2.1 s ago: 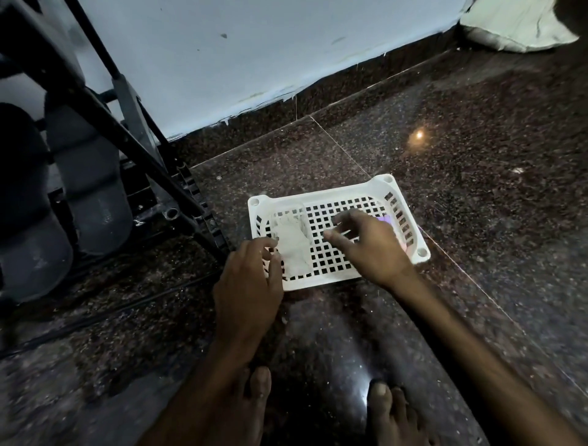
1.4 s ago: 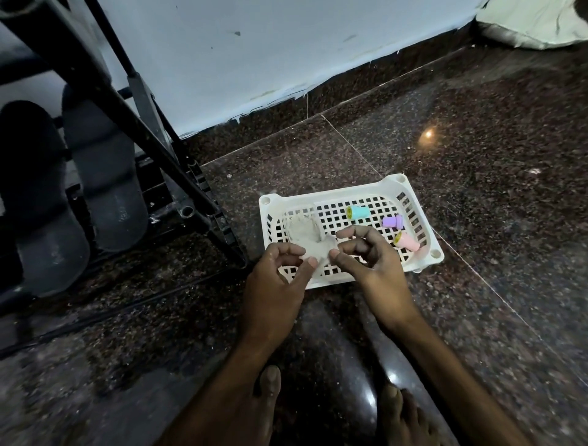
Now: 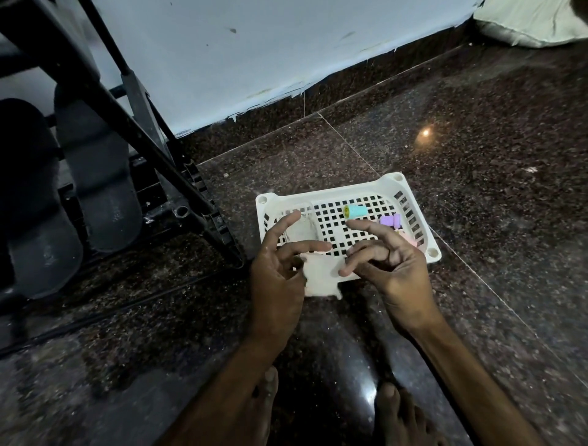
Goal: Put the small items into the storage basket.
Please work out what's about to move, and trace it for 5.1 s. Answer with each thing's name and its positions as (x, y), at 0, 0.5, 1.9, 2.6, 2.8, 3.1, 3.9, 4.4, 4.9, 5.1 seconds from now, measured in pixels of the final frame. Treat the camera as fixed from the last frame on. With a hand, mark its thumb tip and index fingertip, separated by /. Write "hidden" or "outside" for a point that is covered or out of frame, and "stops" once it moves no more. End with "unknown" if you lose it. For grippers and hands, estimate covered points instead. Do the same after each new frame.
off-white torn paper piece: (323, 274) (321, 253) (323, 266) (299, 229) (299, 230) (300, 229) (300, 224) (288, 223) stops
small turquoise plastic cap: (356, 211) (356, 211) (356, 211) (356, 211) (356, 211) (356, 211) (356, 211) (356, 211) (345, 207) (326, 202)
left hand: (310, 271)/(302, 215) (320, 257)/(317, 239) (304, 271)/(317, 254) (295, 215)/(297, 202) (298, 218)/(300, 207) (297, 209)/(297, 203) (297, 217)/(302, 203) (280, 222)/(274, 199) (303, 263)/(308, 245) (301, 264)/(303, 244)
right hand: (347, 262)/(347, 233) (329, 261)/(331, 256) (324, 257)/(331, 261) (306, 228)/(310, 226) (309, 231)/(306, 221) (315, 240)/(304, 226) (298, 234)/(308, 228) (285, 242)/(292, 215) (351, 212)/(353, 199) (331, 203)/(330, 190)

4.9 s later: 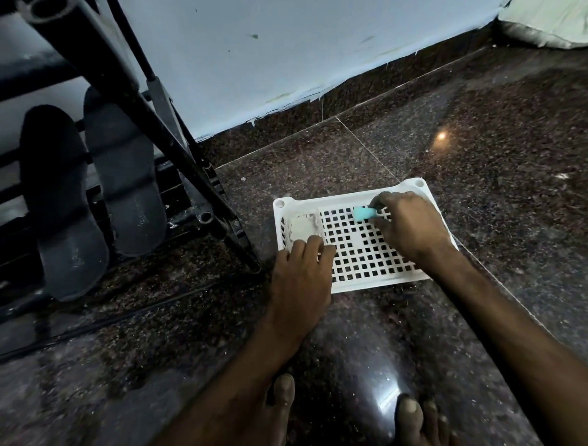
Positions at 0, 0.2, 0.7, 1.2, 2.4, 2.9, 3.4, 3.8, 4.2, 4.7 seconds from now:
small turquoise plastic cap: (365, 213) (347, 208) (328, 205) stops
small purple plastic cap: (413, 228) (413, 228) (413, 228) hidden (338, 202) (345, 201) stops
small pink plastic cap: (427, 250) (427, 250) (427, 250) (427, 250) (427, 250) (406, 234) (383, 216) (368, 221) (347, 216) (341, 215)
left hand: (321, 269)/(327, 252) (319, 271)/(322, 250) (324, 273)/(330, 247) (341, 273)/(344, 248) (346, 267)/(344, 251) (359, 275)/(343, 264) (362, 274)/(342, 264) (362, 275)/(343, 265) (358, 276)/(342, 265) (357, 275)/(345, 261)
right hand: (371, 218)/(373, 205) (351, 209)/(349, 195) (340, 206)/(338, 180) (388, 217)/(391, 207) (341, 208)/(347, 178) (410, 261)/(425, 242) (371, 220)/(370, 211) (367, 248)/(361, 220) (350, 247)/(338, 214) (343, 246)/(332, 213)

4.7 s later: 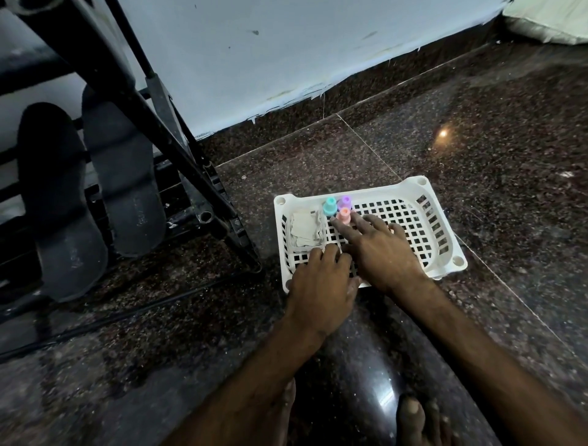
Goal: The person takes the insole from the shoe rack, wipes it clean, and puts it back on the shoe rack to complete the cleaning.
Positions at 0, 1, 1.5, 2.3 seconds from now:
white plastic lattice basket: (368, 236) (368, 236) (351, 217) (283, 154)
left hand: (359, 275)/(347, 261) (350, 291)/(348, 269) (339, 300)/(342, 267) (296, 226)/(284, 188)
right hand: (345, 246)/(334, 212) (367, 267)/(366, 245) (392, 284)/(385, 255) (328, 207)/(316, 180)

